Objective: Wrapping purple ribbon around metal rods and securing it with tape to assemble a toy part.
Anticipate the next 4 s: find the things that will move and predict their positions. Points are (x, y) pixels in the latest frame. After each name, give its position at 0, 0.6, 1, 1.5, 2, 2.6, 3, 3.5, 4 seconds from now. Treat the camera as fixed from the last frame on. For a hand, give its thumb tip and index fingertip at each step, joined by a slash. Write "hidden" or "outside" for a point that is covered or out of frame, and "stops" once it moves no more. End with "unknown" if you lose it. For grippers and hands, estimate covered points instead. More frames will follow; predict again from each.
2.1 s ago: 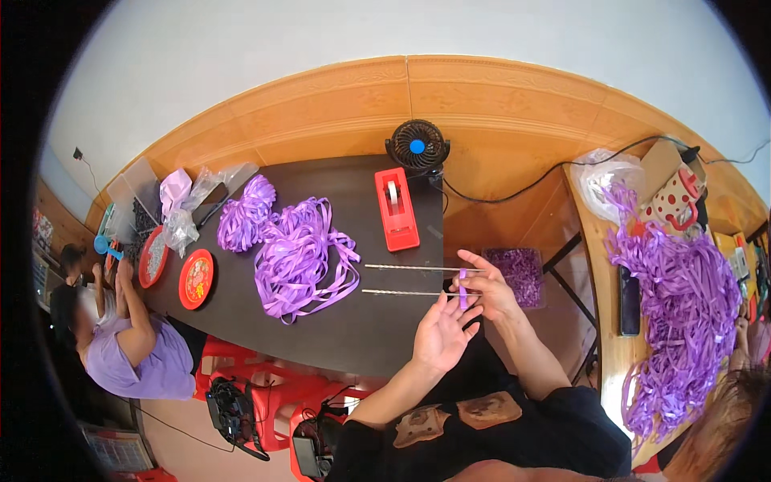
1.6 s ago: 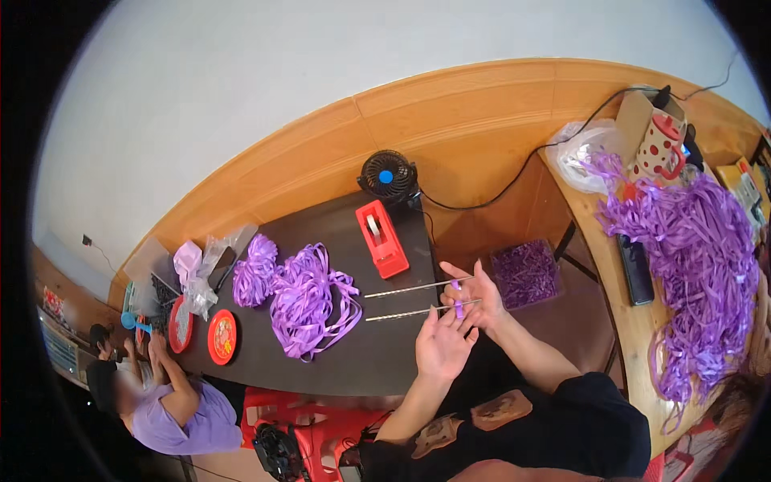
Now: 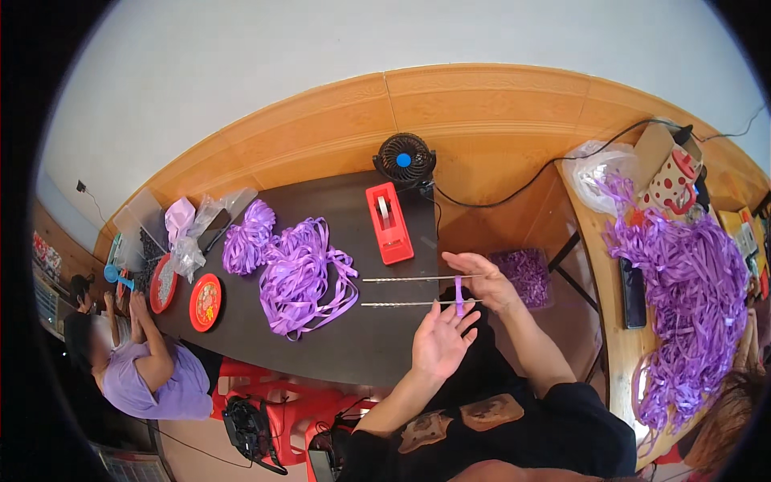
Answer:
left hand: (432, 305)/(467, 302) (430, 305)/(464, 302) (492, 355)/(512, 353) outside outside (468, 475)/(485, 469) (394, 303)/(397, 305) (317, 294)/(325, 301) (337, 316)/(337, 311)
right hand: (471, 291)/(459, 262) (476, 288)/(457, 271) (463, 284)/(449, 268) (553, 261)/(560, 250) (511, 301)/(512, 289) (507, 304)/(504, 300) (499, 310)/(495, 307) (510, 311)/(506, 307) (489, 317)/(487, 314)

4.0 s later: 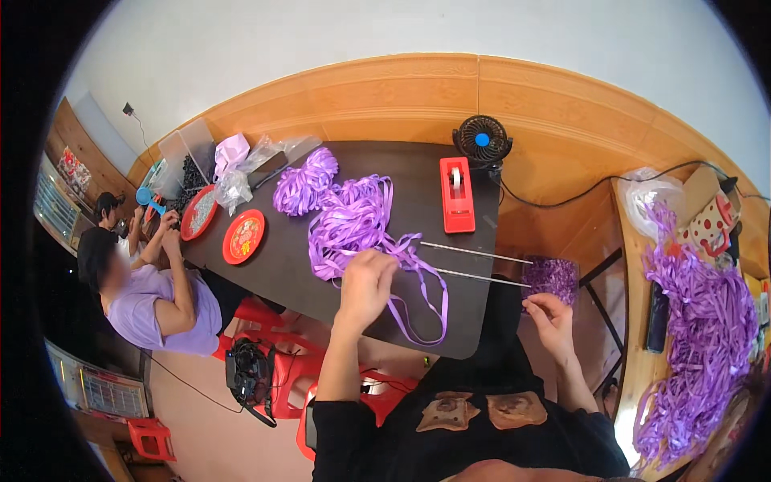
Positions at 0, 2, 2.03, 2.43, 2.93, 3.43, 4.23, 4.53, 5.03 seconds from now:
purple ribbon strip: (422, 289) (537, 309) (537, 309) (536, 307) (537, 307) (549, 335) (512, 300) (509, 315) (529, 323)
left hand: (392, 270)/(394, 265) (532, 326)/(540, 323) (533, 325)/(540, 323) (534, 324)/(537, 314) (532, 322)/(536, 312) (532, 376)/(542, 372) (522, 315)/(520, 253) (512, 288)/(515, 261) (528, 336)/(538, 318)
right hand: (531, 305)/(529, 302) (558, 316)/(554, 305) (556, 316)/(553, 306) (549, 325)/(548, 315) (547, 330)/(547, 314) (558, 300)/(557, 297) (521, 342)/(521, 339) (513, 360)/(514, 356) (536, 309)/(536, 298)

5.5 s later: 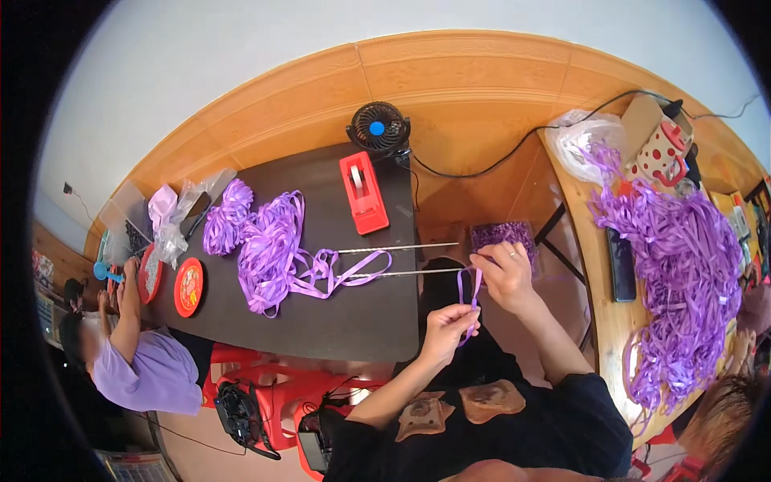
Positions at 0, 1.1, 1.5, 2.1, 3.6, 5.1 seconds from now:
purple ribbon strip: (471, 295) (450, 272) (449, 288) (442, 302) (447, 306) (439, 228)
left hand: (476, 314)/(478, 309) (447, 275)/(447, 269) (459, 334)/(462, 329) (447, 371)/(458, 362) (449, 344)/(446, 350) (458, 305)/(465, 295)
right hand: (483, 269)/(478, 259) (434, 250)/(431, 241) (443, 301)/(447, 297) (450, 338)/(448, 344) (457, 361)/(461, 356) (433, 203)/(428, 212)

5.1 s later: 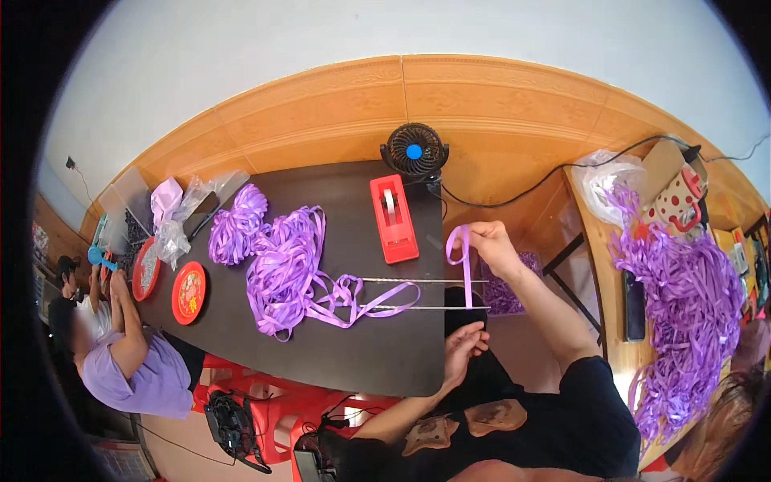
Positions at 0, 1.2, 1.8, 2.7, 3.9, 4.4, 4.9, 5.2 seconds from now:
purple ribbon strip: (465, 259) (467, 312) (465, 316) (464, 314) (465, 276) (464, 293) stops
left hand: (474, 336)/(481, 326) (470, 325)/(476, 321) (469, 337)/(475, 334) (461, 355)/(468, 357) (466, 296)/(460, 283) (464, 289)/(466, 280) (462, 316)/(470, 314) (461, 318)/(467, 308)
right hand: (462, 233)/(455, 241) (493, 342)/(493, 336) (469, 379)/(468, 368) (471, 352)/(467, 339) (459, 263)/(461, 267) (457, 287)/(452, 288) (462, 309)/(459, 308) (460, 312)/(456, 316)

